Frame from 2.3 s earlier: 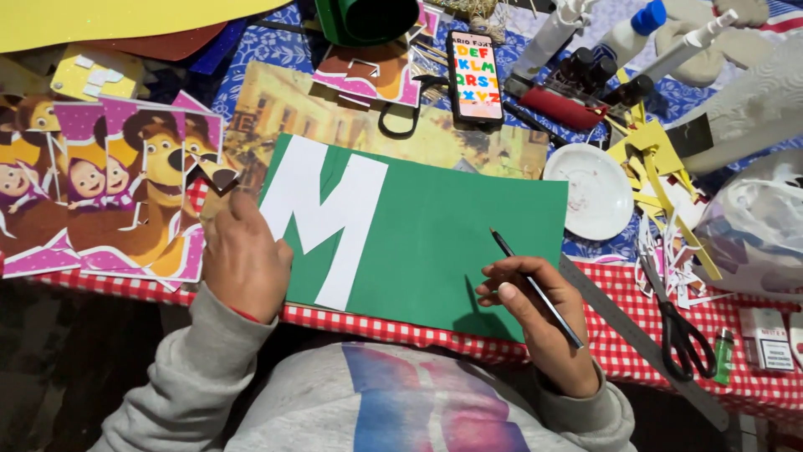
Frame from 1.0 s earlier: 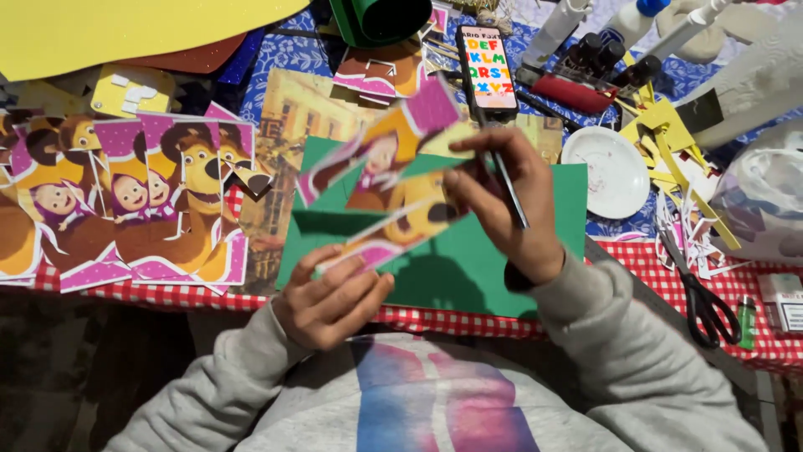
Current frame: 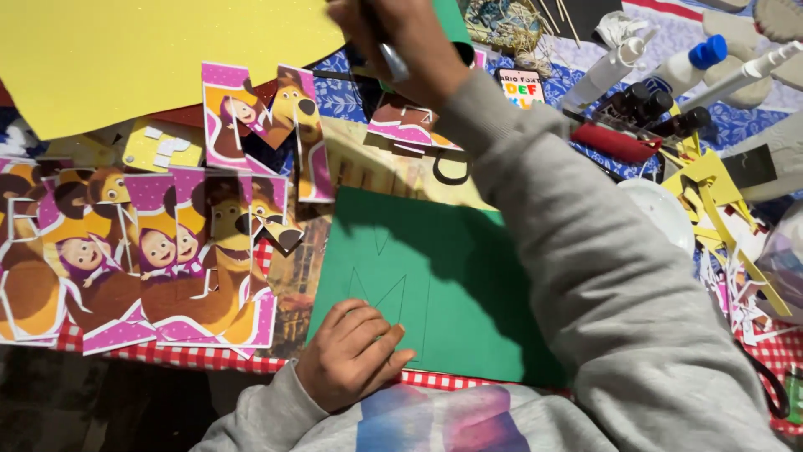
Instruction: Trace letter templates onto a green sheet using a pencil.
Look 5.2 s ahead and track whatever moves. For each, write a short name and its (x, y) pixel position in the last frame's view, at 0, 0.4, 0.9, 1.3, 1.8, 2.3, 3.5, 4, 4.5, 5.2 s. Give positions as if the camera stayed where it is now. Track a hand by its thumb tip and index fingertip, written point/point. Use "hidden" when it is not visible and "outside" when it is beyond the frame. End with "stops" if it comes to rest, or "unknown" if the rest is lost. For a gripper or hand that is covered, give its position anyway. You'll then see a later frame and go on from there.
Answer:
paper letter A template: (412, 119) (413, 116) (421, 110) (422, 111) (478, 76) (514, 261) (475, 280) (467, 280) (445, 269) (450, 276)
black pencil: (460, 135) (443, 114) (461, 131) (470, 116) (599, 111) (576, 320) (539, 315) (537, 315) (512, 308) (517, 312)
flat green sheet: (452, 289) (452, 289) (452, 289) (452, 289) (452, 289) (452, 289) (452, 289) (452, 281) (430, 270) (434, 276)
left hand: (410, 356)/(398, 331) (409, 353)/(397, 331) (409, 350)/(396, 329) (407, 350)/(395, 329) (400, 347)/(390, 328) (449, 311)/(450, 299) (439, 315)/(447, 273) (401, 359)/(404, 276) (386, 341)/(390, 263) (410, 341)/(411, 281)

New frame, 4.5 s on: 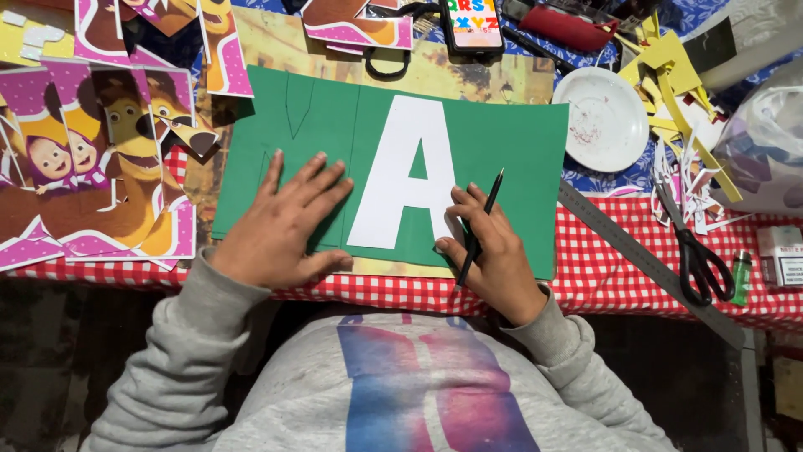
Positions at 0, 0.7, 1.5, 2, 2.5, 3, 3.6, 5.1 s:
black pencil: (481, 227) (486, 231) (482, 230) (481, 234) (481, 234) (481, 235) (561, 224) (390, 222)
left hand: (352, 265)/(352, 183) (376, 264)/(376, 202) (357, 235)/(368, 185) (345, 222)/(358, 174) (354, 227)/(363, 182) (391, 219)/(408, 188) (454, 238)/(433, 186) (455, 221)/(440, 174)
right hand: (438, 245)/(451, 217) (450, 237)/(457, 216) (444, 240)/(454, 220) (444, 239)/(454, 221) (443, 238)/(453, 218) (443, 240)/(453, 221) (557, 212)/(512, 201) (371, 247)/(368, 235)

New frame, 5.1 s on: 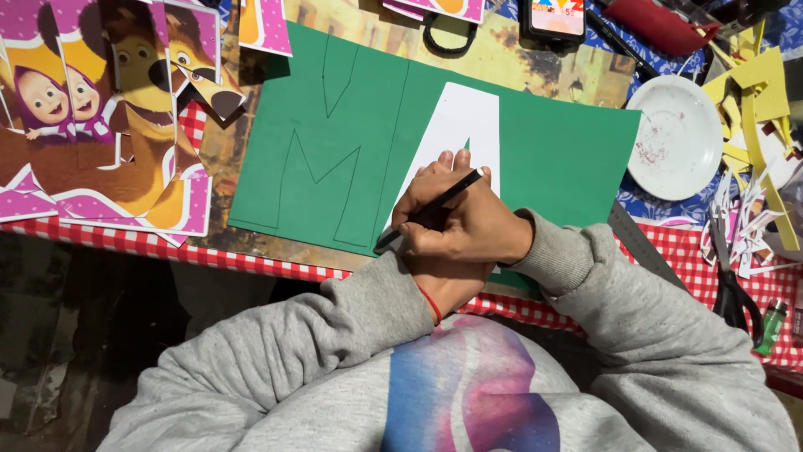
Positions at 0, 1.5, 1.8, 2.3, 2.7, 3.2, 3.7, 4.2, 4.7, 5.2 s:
paper letter A template: (454, 157) (447, 185) (449, 186) (450, 183) (450, 183) (439, 180) (434, 178) stops
black pencil: (430, 208) (483, 93) (497, 66) (506, 49) (528, 100) (494, 162) (523, 126) (494, 71) (489, 75) (518, 76)
left hand: (493, 213)/(483, 162) (493, 241)/(473, 186) (494, 240)/(478, 175) (495, 239)/(479, 171) (491, 241)/(473, 183) (476, 212)/(466, 173) (471, 195)/(464, 131) (473, 193)/(462, 124) stops
right hand: (408, 233)/(405, 220) (457, 110)/(456, 106) (472, 80)/(470, 79) (479, 65)/(477, 62) (513, 108)/(503, 87) (483, 180)/(481, 158) (494, 134)/(495, 112) (469, 74)/(464, 67) (467, 75)/(463, 75) (496, 79)/(493, 78)

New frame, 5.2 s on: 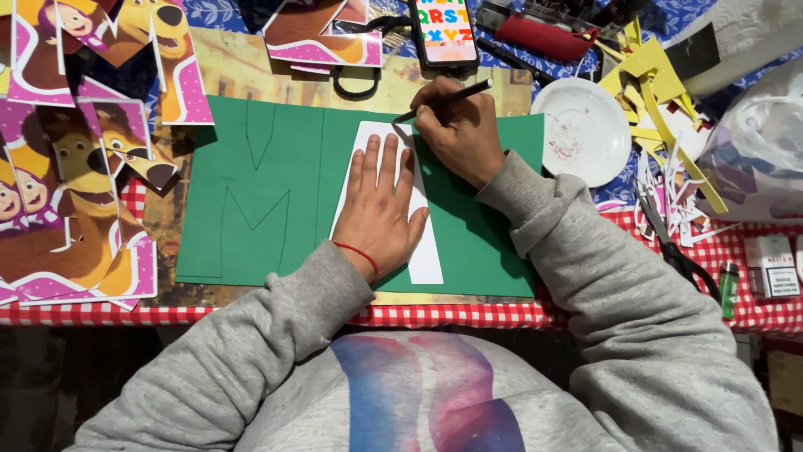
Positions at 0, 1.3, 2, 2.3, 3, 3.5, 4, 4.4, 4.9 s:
black pencil: (442, 102) (461, 114) (461, 150) (472, 196) (485, 278) (490, 296) (488, 269) (474, 266) (489, 262)
left hand: (426, 210)/(405, 150) (425, 251)/(405, 143) (425, 252)/(405, 142) (425, 250)/(405, 141) (424, 258)/(403, 140) stops
right hand: (422, 108)/(421, 107) (440, 116)/(438, 114) (441, 154)/(439, 145) (450, 196)/(448, 187) (463, 275)/(463, 266) (465, 293)/(467, 285) (464, 272)/(456, 268) (452, 271)/(444, 266) (468, 267)/(461, 264)

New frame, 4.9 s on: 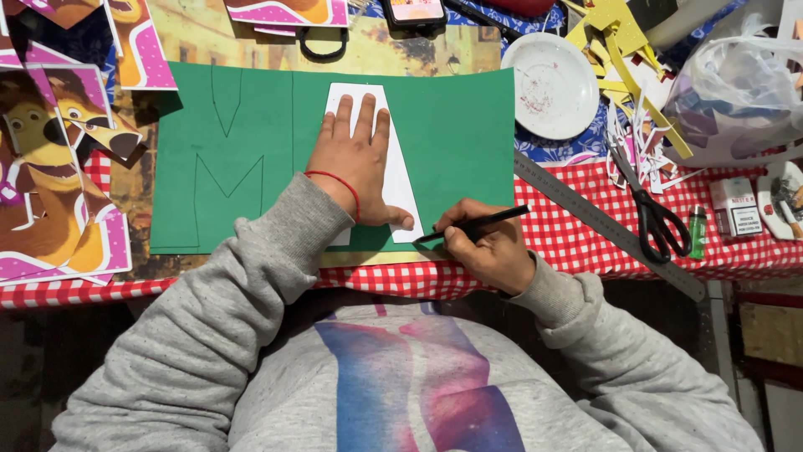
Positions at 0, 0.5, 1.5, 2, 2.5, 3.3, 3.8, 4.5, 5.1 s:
black pencil: (470, 225) (514, 216) (466, 202) (442, 173) (436, 179) (443, 210) (430, 159) (418, 176) (437, 165)
left hand: (408, 228)/(379, 107) (409, 228)/(380, 107) (364, 206)/(382, 110) (366, 208)/(382, 111) (366, 207)/(382, 110) (367, 207)/(383, 110) (361, 206)/(385, 113) (350, 208)/(384, 113) (351, 206)/(384, 114)
right hand: (450, 232)/(443, 230) (480, 219)/(467, 216) (440, 203)/(423, 200) (409, 193)/(407, 190) (406, 200)/(401, 195) (417, 232)/(415, 233) (398, 180)/(395, 180) (386, 196)/(382, 193) (407, 185)/(403, 188)

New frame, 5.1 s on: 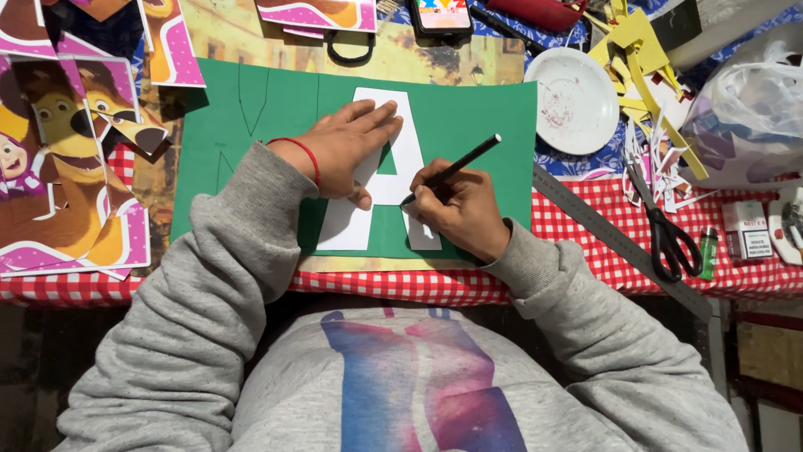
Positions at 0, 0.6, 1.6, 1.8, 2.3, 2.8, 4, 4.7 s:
black pencil: (450, 171) (448, 176) (413, 220) (408, 239) (483, 194) (388, 233) (425, 229) (445, 126)
left hand: (361, 207)/(400, 118) (350, 234)/(380, 158) (345, 238)/(381, 154) (347, 238)/(383, 152) (346, 239)/(382, 153) (343, 219)/(383, 154) (346, 240)/(380, 155) (348, 240)/(376, 164)
right hand: (419, 189)/(415, 192) (414, 190)/(410, 189) (385, 228)/(384, 219) (383, 244)/(382, 235) (432, 205)/(431, 197) (358, 247)/(350, 238) (395, 241)/(390, 240) (411, 145)/(408, 144)

